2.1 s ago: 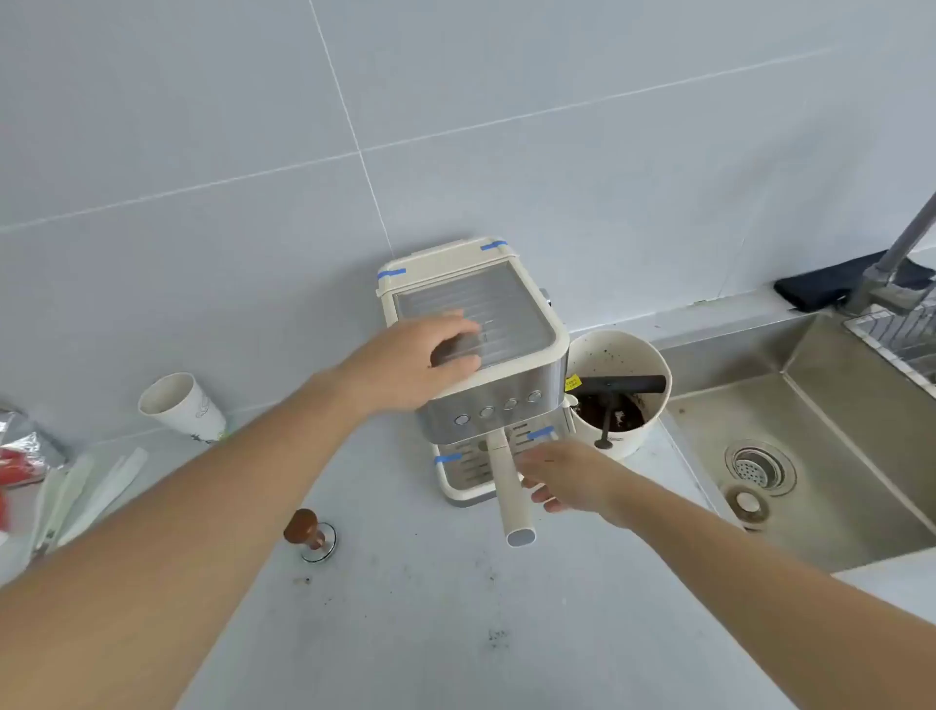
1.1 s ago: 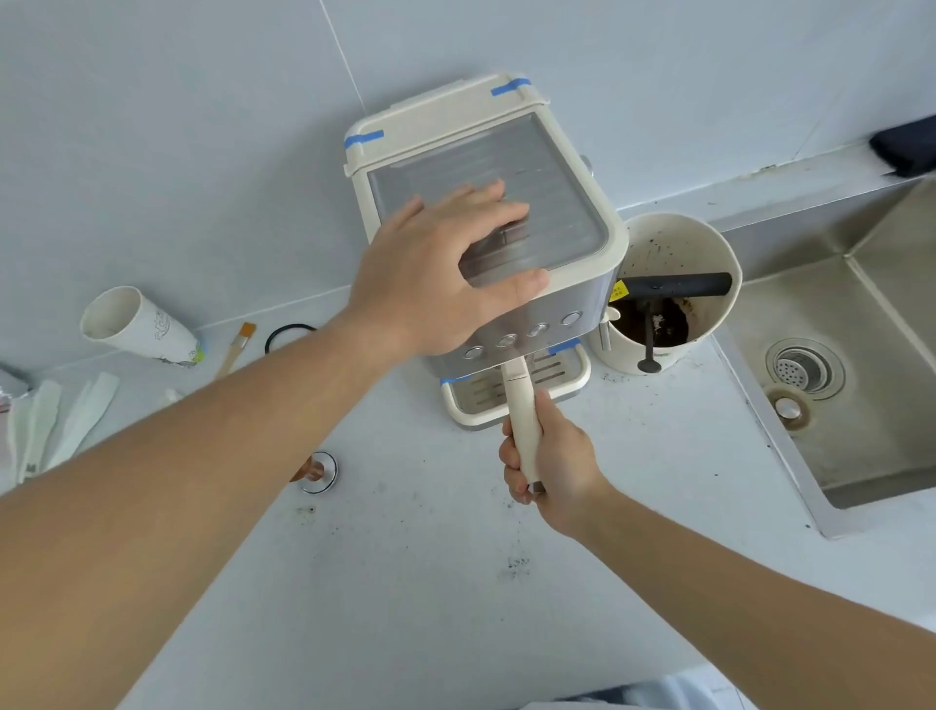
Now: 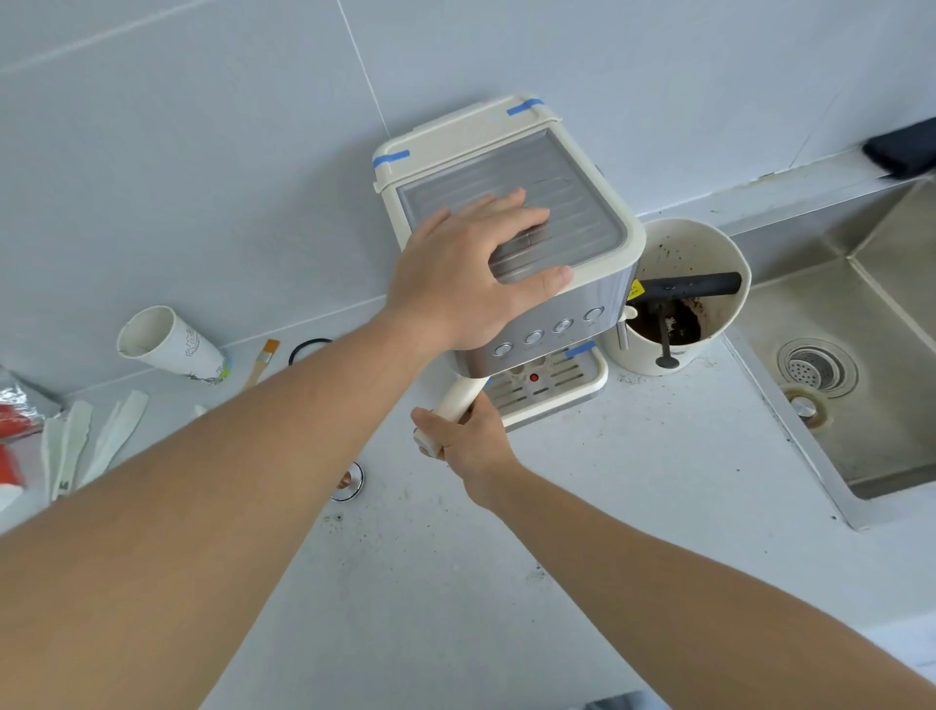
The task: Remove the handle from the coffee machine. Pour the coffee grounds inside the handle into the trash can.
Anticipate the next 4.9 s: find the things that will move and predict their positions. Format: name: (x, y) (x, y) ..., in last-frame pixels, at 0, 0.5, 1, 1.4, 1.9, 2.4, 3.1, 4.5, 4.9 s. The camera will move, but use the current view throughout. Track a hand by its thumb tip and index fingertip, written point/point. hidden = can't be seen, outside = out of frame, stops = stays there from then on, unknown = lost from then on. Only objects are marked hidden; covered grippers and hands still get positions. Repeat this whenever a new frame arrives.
portafilter with cream handle: (462, 392) (515, 436) (608, 492) (700, 479) (813, 373) (791, 299) (731, 279) stops
left hand: (567, 268)/(548, 209) (567, 267)/(548, 205) (560, 266)/(548, 209) (559, 263)/(545, 204) (580, 203)/(560, 193) (565, 206)/(546, 187) stops
right hand: (413, 412)/(438, 407) (463, 483)/(479, 475) (591, 589)/(580, 544) (722, 592)/(669, 538) (816, 402)/(769, 414) (778, 332)/(768, 339) (748, 324)/(755, 310) stops

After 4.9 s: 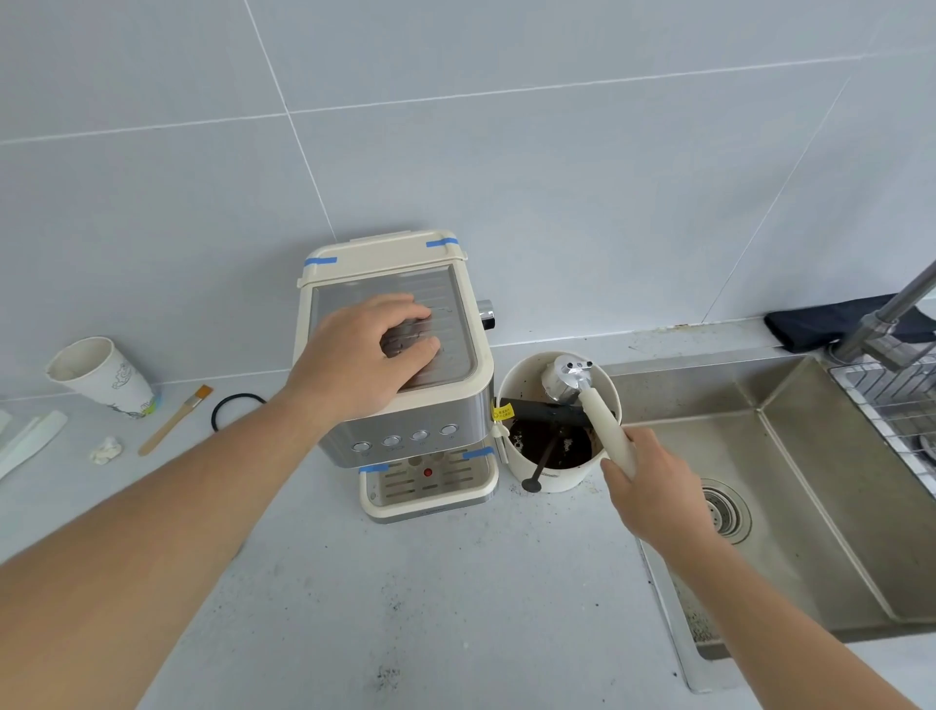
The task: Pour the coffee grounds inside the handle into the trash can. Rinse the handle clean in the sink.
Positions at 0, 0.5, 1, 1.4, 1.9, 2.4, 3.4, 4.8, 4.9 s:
portafilter with cream handle: (601, 416) (611, 430) (591, 453) (561, 480) (582, 532) (652, 521) (892, 441) (881, 435) (873, 432)
left hand: (433, 339)/(428, 312) (432, 337)/(428, 312) (431, 337)/(431, 315) (429, 337)/(430, 319) (424, 346)/(414, 357) (480, 396)/(491, 402) (866, 409)/(882, 419) (880, 416)/(890, 421) (872, 415)/(883, 421)
right hand: (608, 459)/(622, 446) (606, 459)/(602, 462) (590, 480)/(558, 469) (558, 521)/(535, 509) (568, 576)/(545, 553) (649, 584)/(623, 548) (926, 491)/(907, 494) outside outside

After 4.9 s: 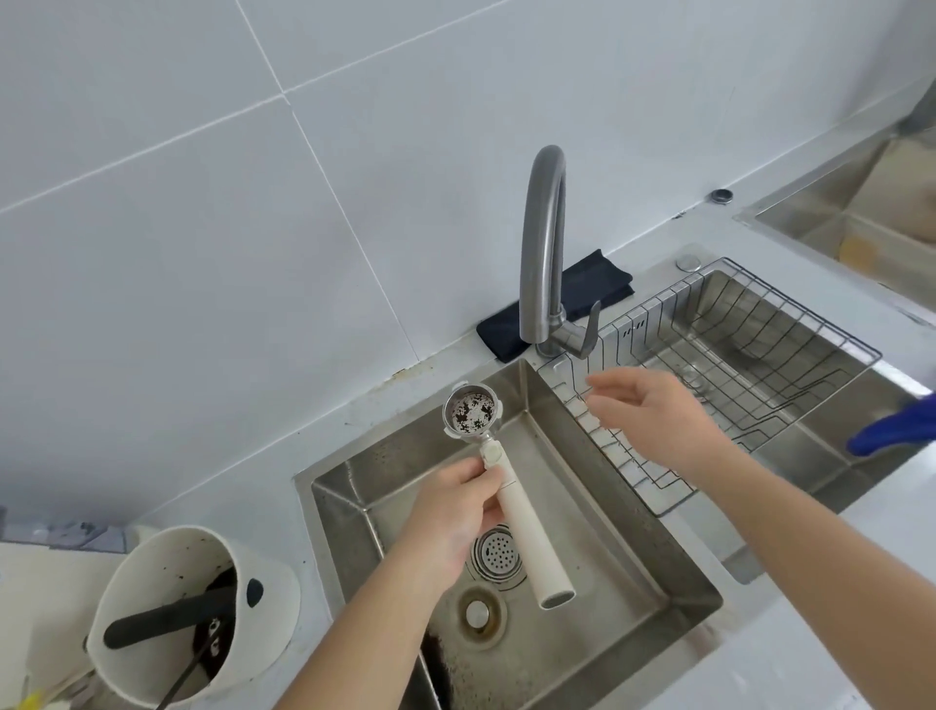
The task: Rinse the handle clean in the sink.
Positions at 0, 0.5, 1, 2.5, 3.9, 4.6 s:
portafilter with cream handle: (507, 490) (506, 496) (512, 513) (511, 488) (532, 482) (504, 470)
left hand: (503, 471)/(517, 471) (504, 480)/(517, 481) (512, 493)/(527, 486) (512, 474)/(526, 461) (544, 461)/(553, 456) (511, 455)/(524, 431)
right hand: (591, 397)/(582, 378) (593, 307)/(596, 293) (596, 310)/(596, 307) (605, 315)/(604, 311) stops

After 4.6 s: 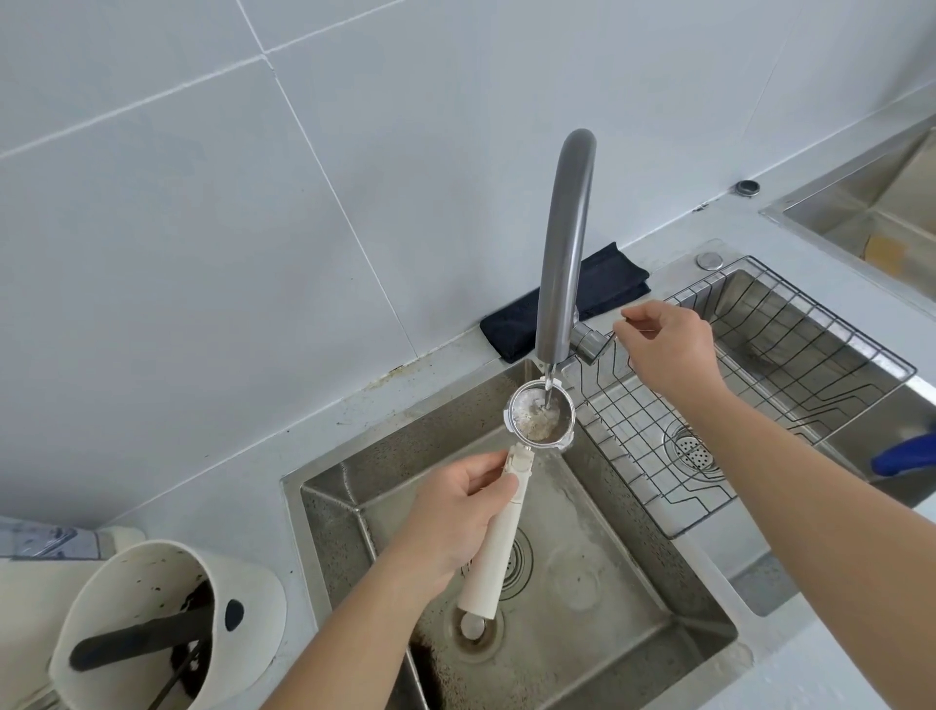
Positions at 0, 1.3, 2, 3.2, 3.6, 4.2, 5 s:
portafilter with cream handle: (510, 495) (518, 501) (546, 432) (563, 462) (547, 415) (553, 400) (522, 491)
left hand: (518, 476)/(534, 452) (532, 482)/(539, 467) (560, 423)/(567, 404) (558, 433)/(580, 433) (546, 392)/(569, 400) (555, 376)/(572, 382) (533, 454)/(559, 470)

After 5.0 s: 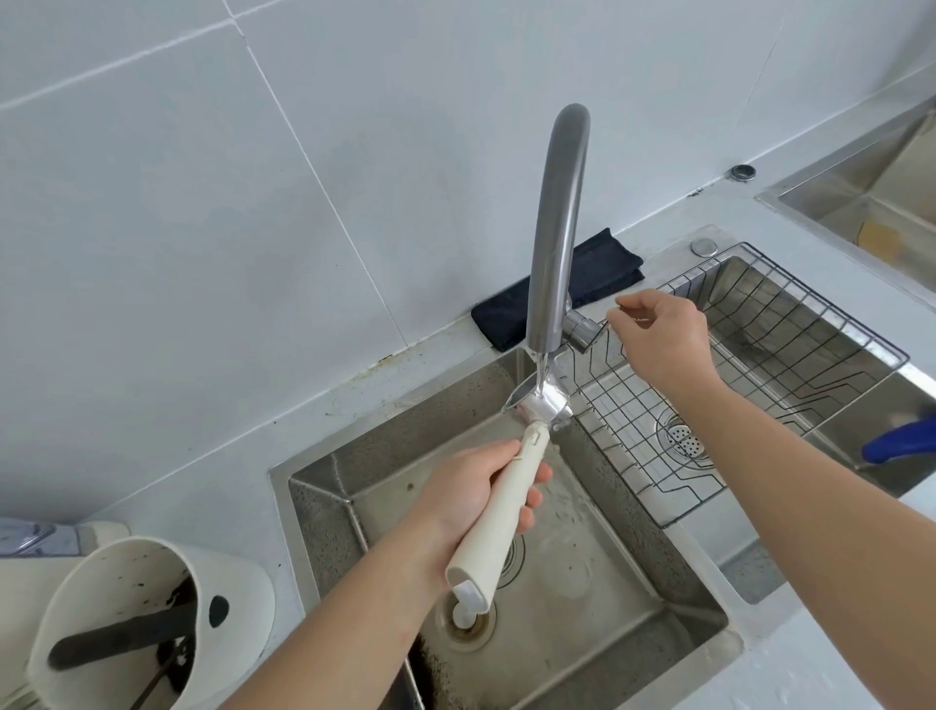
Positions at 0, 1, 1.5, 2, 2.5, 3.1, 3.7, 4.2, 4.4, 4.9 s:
portafilter with cream handle: (513, 483) (474, 467) (512, 483) (508, 508) (498, 520) (454, 488) (443, 505) (437, 510) (438, 510) (426, 524)
left hand: (524, 445)/(551, 462) (496, 449)/(506, 407) (523, 455)/(537, 436) (512, 477)/(534, 475) (516, 492)/(526, 476) (474, 487)/(470, 438) (458, 489)/(451, 459) (449, 491)/(443, 468) (452, 494)/(444, 469) (438, 503)/(426, 478)
right hand: (616, 308)/(616, 301) (615, 309)/(616, 302) (615, 308)/(615, 302) (615, 308)/(616, 301) (616, 307)/(617, 301) (616, 308)/(616, 302) (613, 307)/(616, 300) (600, 297)/(605, 287) (600, 297)/(602, 295) (604, 319)/(614, 294)

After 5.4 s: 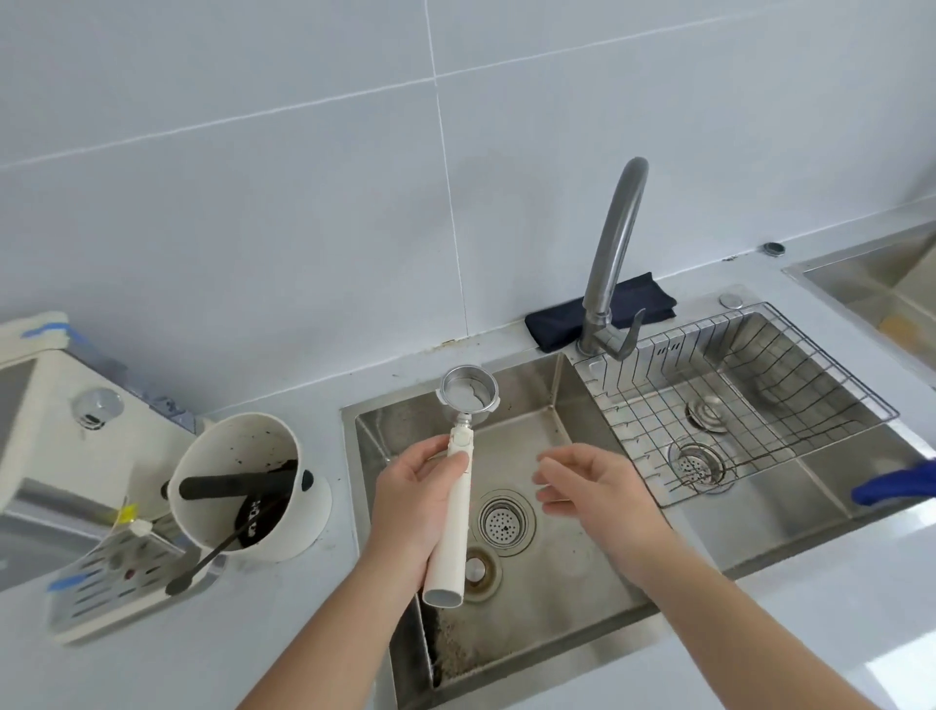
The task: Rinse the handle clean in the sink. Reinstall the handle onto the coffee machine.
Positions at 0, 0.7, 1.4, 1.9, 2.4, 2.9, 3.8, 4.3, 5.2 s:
portafilter with cream handle: (456, 480) (451, 535) (457, 540) (429, 553) (310, 612) (140, 697) outside outside (7, 649)
left hand: (467, 459)/(464, 438) (458, 508)/(464, 494) (445, 511)/(472, 508) (425, 522)/(447, 520) (315, 577)/(324, 563) (136, 676)/(150, 628) outside outside outside
right hand: (543, 469)/(537, 466) (443, 608)/(442, 570) (430, 606)/(462, 569) (398, 619)/(432, 584) (299, 685)/(297, 662) outside outside outside outside/(8, 665)

